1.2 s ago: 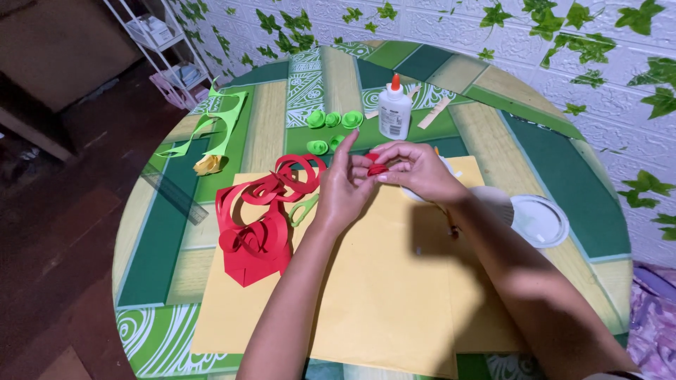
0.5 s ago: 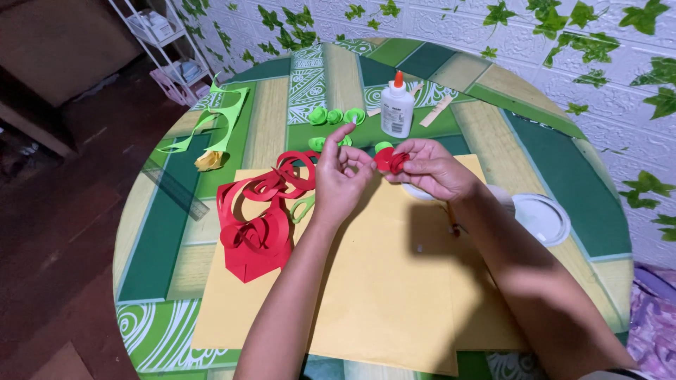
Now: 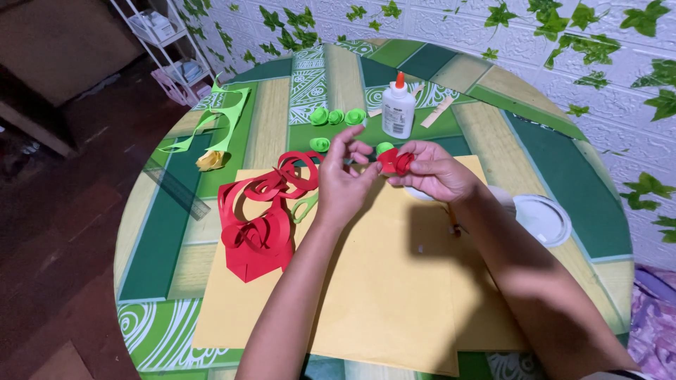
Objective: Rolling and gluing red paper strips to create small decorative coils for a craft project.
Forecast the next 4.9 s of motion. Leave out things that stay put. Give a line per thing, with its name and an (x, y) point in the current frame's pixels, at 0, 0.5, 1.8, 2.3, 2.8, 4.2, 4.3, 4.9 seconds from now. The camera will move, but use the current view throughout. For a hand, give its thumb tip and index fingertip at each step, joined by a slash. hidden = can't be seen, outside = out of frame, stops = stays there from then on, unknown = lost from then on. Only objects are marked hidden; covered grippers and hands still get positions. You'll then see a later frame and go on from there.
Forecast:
red paper coil: (395, 161) (382, 174) (376, 174) (377, 179) (377, 181) (378, 180) (377, 177) (382, 181)
small white piece of tape: (364, 122) (368, 134) (369, 165) (368, 170) (367, 174) hidden hidden hidden
left hand: (378, 167)/(363, 130) (373, 162)/(366, 139) (362, 160)/(366, 165) (361, 167)/(364, 170) (361, 170)/(364, 174) (367, 175)/(359, 172) (367, 173)/(361, 172) (372, 175)/(370, 180)
right hand: (409, 167)/(396, 154) (390, 182)/(385, 167) (383, 187)/(378, 168) stops

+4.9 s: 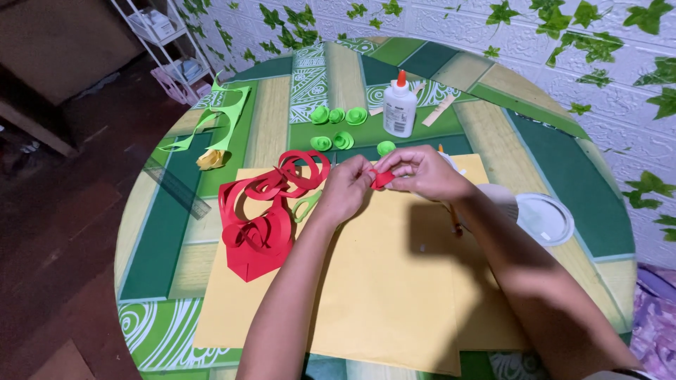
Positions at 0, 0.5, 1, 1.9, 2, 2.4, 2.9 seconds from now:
red paper coil: (382, 179) (383, 178) (380, 188) (382, 195) (381, 196) (385, 191) (387, 190)
right hand: (384, 189)/(378, 171) (386, 189)/(380, 171) (381, 197)/(372, 187) (381, 182)/(380, 179) (382, 180)/(380, 179) (380, 179)/(380, 179) (378, 176)/(381, 179)

